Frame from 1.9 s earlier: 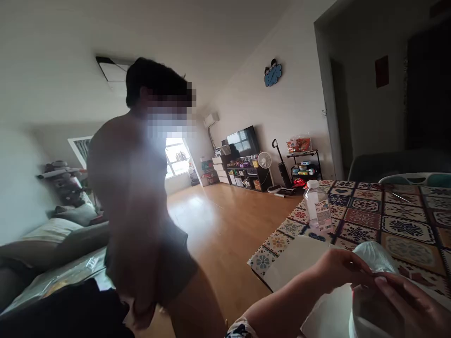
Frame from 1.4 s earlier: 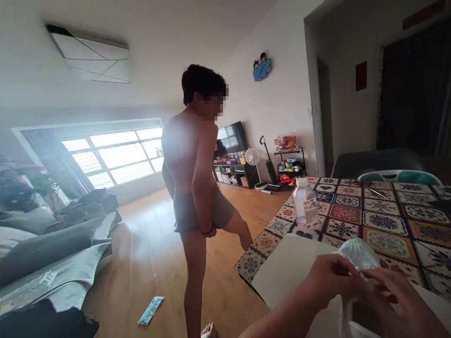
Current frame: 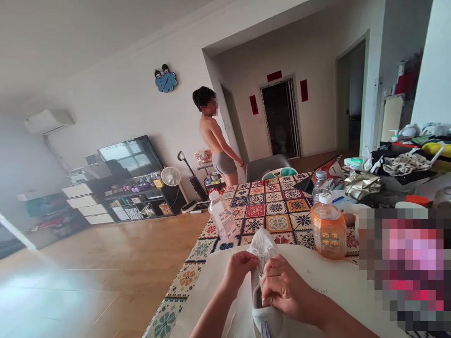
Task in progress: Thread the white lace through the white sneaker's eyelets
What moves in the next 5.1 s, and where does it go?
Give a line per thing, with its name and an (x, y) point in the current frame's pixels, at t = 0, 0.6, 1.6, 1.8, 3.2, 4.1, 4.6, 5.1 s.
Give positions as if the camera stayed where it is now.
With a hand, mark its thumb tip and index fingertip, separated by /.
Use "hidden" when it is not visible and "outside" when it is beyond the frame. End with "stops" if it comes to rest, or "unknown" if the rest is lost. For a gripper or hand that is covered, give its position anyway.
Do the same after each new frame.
white sneaker: (264, 286) (266, 277) (270, 277) (270, 277) (268, 277) (267, 277) (267, 282) (267, 282)
white shoelace: (259, 257) (260, 269) (264, 261) (269, 263) (270, 259) (267, 256) (266, 250) (265, 264)
left hand: (261, 260)/(256, 262) (262, 280)/(260, 277) (214, 250)/(216, 252) (251, 252)/(246, 254) (270, 264)/(267, 263) (266, 256)/(263, 254) (252, 237)/(249, 232) (254, 253)/(257, 258)
right hand: (255, 299)/(264, 302) (285, 311)/(285, 309) (286, 244)/(282, 255) (288, 229)/(282, 237) (270, 244)/(282, 245) (267, 264)/(268, 259) (278, 247)/(280, 253) (283, 247)/(287, 250)

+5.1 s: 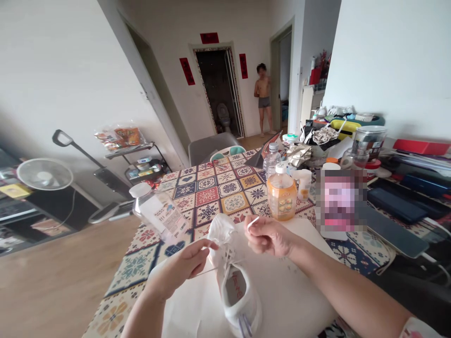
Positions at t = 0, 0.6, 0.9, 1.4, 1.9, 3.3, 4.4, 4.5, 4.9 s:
left hand: (214, 250)/(218, 252) (224, 265)/(208, 282) (219, 255)/(209, 275) (210, 264)/(208, 272) (222, 260)/(222, 266) (235, 254)/(232, 247) (234, 252)/(229, 256) stops
right hand: (250, 233)/(253, 233) (235, 252)/(251, 259) (236, 257)/(253, 266) (255, 273)/(254, 266) (246, 250)/(243, 253) (236, 259)/(232, 256) (232, 255)/(232, 255) (231, 256)/(232, 255) (233, 268)/(231, 251)

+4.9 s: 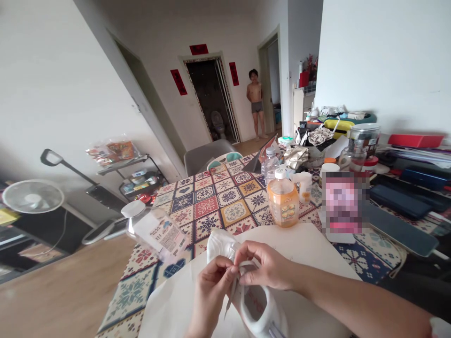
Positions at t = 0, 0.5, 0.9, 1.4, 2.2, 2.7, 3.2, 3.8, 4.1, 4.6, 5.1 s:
left hand: (239, 266)/(235, 273) (238, 264)/(233, 275) (232, 267)/(236, 271) (249, 287)/(244, 281) (250, 286)/(248, 290) (214, 289)/(219, 291) (215, 304)/(219, 297) (244, 276)/(236, 270) (246, 276)/(239, 282) (239, 274)/(238, 275) (241, 273)/(237, 274)
right hand: (239, 286)/(236, 267) (239, 300)/(248, 299) (242, 312)/(252, 308) (253, 292)/(258, 287) (247, 289)/(251, 282) (257, 257)/(259, 263) (250, 240)/(251, 246) (243, 281)/(238, 283) (241, 272)/(247, 279) (246, 276)/(242, 276) (243, 278)/(242, 278)

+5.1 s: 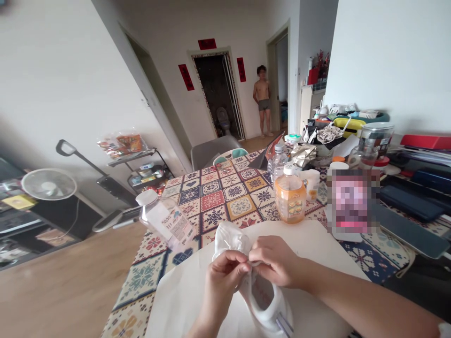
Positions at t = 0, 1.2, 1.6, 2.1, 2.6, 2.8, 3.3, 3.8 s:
white sneaker: (253, 280) (254, 281) (254, 281) (254, 281) (254, 281) (254, 281) (249, 293) (249, 293)
white shoelace: (249, 264) (243, 261) (245, 265) (248, 267) (247, 272) (246, 272) (245, 274) (247, 270)
left hand: (248, 263)/(244, 264) (220, 249)/(222, 238) (228, 258)/(231, 249) (238, 279)/(231, 297) (237, 281)/(237, 286) (243, 279)/(245, 281) (247, 285)/(248, 284) (251, 278)/(244, 271)
right hand: (250, 267)/(250, 267) (263, 226)/(270, 234) (260, 250)/(272, 261) (262, 271)/(266, 266) (263, 258)/(262, 264) (259, 256)/(258, 265) (250, 269)/(251, 272) (249, 276)/(249, 274)

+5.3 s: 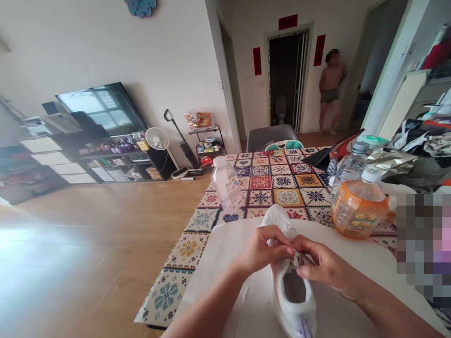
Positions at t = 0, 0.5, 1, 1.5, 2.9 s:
white sneaker: (290, 273) (290, 274) (291, 275) (290, 275) (289, 261)
white shoelace: (294, 255) (291, 258) (292, 260) (291, 260) (288, 240)
left hand: (299, 254)/(293, 253) (299, 253)/(289, 254) (288, 244)/(287, 247) (293, 263)/(288, 266) (293, 255)/(284, 250)
right hand: (293, 266)/(292, 263) (298, 256)/(296, 261) (296, 283)/(305, 291) (291, 254)/(290, 254) (295, 268)/(293, 254)

